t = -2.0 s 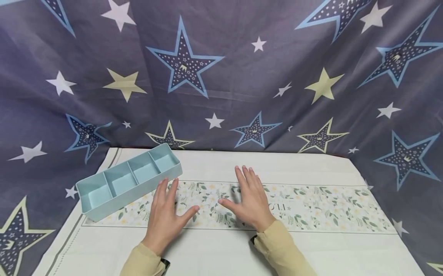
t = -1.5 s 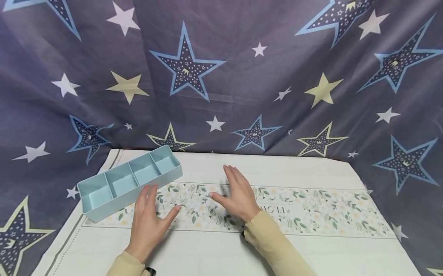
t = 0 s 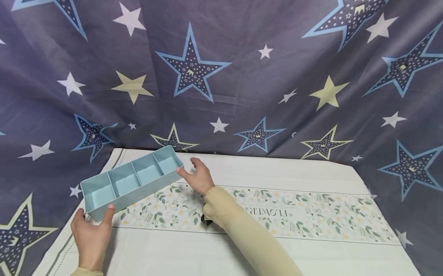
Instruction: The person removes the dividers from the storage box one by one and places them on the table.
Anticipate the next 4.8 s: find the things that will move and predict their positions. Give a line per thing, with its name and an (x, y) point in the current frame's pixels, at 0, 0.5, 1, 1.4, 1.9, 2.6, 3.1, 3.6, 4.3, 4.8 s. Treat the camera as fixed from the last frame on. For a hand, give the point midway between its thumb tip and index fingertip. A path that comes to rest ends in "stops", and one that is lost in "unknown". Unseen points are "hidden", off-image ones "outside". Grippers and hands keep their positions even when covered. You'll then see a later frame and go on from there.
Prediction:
light blue storage box: (133, 183) (133, 183) (133, 183) (132, 183) (132, 183) (133, 183) (135, 183) (138, 183) (143, 182) (146, 181)
light blue divider: (157, 163) (157, 163) (157, 163) (157, 163) (157, 163) (157, 163) (160, 163) (162, 165) (167, 165) (169, 165)

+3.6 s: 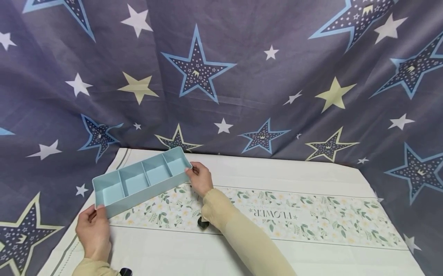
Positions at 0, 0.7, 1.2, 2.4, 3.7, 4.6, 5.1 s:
light blue storage box: (143, 182) (147, 182) (151, 181) (157, 181) (159, 181) (164, 181) (168, 179)
light blue divider: (167, 165) (171, 165) (174, 165) (181, 166) (182, 167) (186, 166) (191, 166)
left hand: (95, 204) (98, 203) (102, 202) (108, 199) (109, 199) (115, 197) (121, 194)
right hand: (183, 165) (187, 166) (191, 166) (197, 168) (199, 168) (204, 168) (208, 168)

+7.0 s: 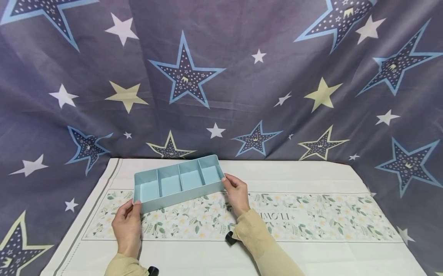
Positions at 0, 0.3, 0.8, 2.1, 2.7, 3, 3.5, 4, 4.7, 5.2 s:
light blue storage box: (180, 184) (182, 183) (186, 183) (194, 182) (199, 181) (203, 181) (207, 181) (210, 180) (216, 181) (221, 180)
light blue divider: (201, 172) (204, 171) (206, 172) (216, 171) (220, 171) (223, 171) (227, 171) (230, 171) (237, 173) (241, 173)
left hand: (131, 198) (134, 197) (138, 197) (148, 193) (153, 190) (156, 190) (160, 189) (164, 188) (171, 186) (176, 185)
right hand: (218, 175) (220, 175) (223, 175) (232, 175) (237, 176) (240, 177) (244, 177) (247, 178) (254, 180) (258, 180)

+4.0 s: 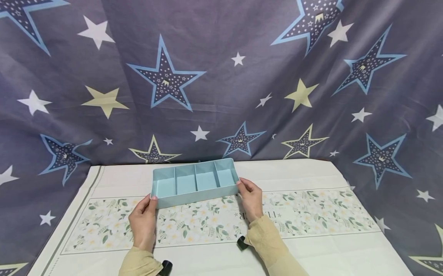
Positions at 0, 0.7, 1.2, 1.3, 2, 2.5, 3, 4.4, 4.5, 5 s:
light blue storage box: (196, 183) (203, 183) (207, 183) (209, 183) (213, 182) (217, 182) stops
light blue divider: (216, 173) (223, 174) (227, 175) (229, 175) (233, 175) (238, 175) stops
left hand: (149, 194) (157, 191) (161, 189) (162, 189) (168, 188) (171, 187) stops
right hand: (233, 179) (240, 180) (244, 181) (245, 181) (250, 182) (254, 182) stops

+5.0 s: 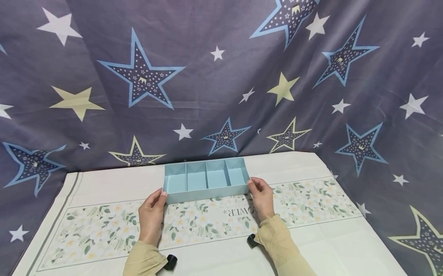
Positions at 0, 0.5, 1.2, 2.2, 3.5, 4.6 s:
right hand: (243, 179) (244, 177) (237, 170) (224, 170) stops

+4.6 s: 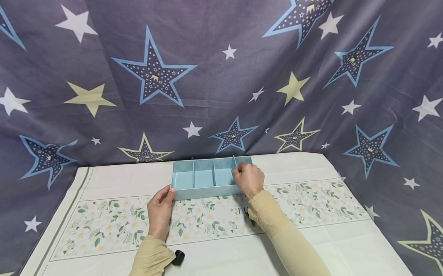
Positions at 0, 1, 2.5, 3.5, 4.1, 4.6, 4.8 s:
light blue divider: (235, 167) (236, 163) (234, 162) (222, 181) (219, 192) (212, 200) (210, 202)
right hand: (232, 170) (234, 166) (232, 164) (222, 181) (220, 190) (214, 198) (212, 200)

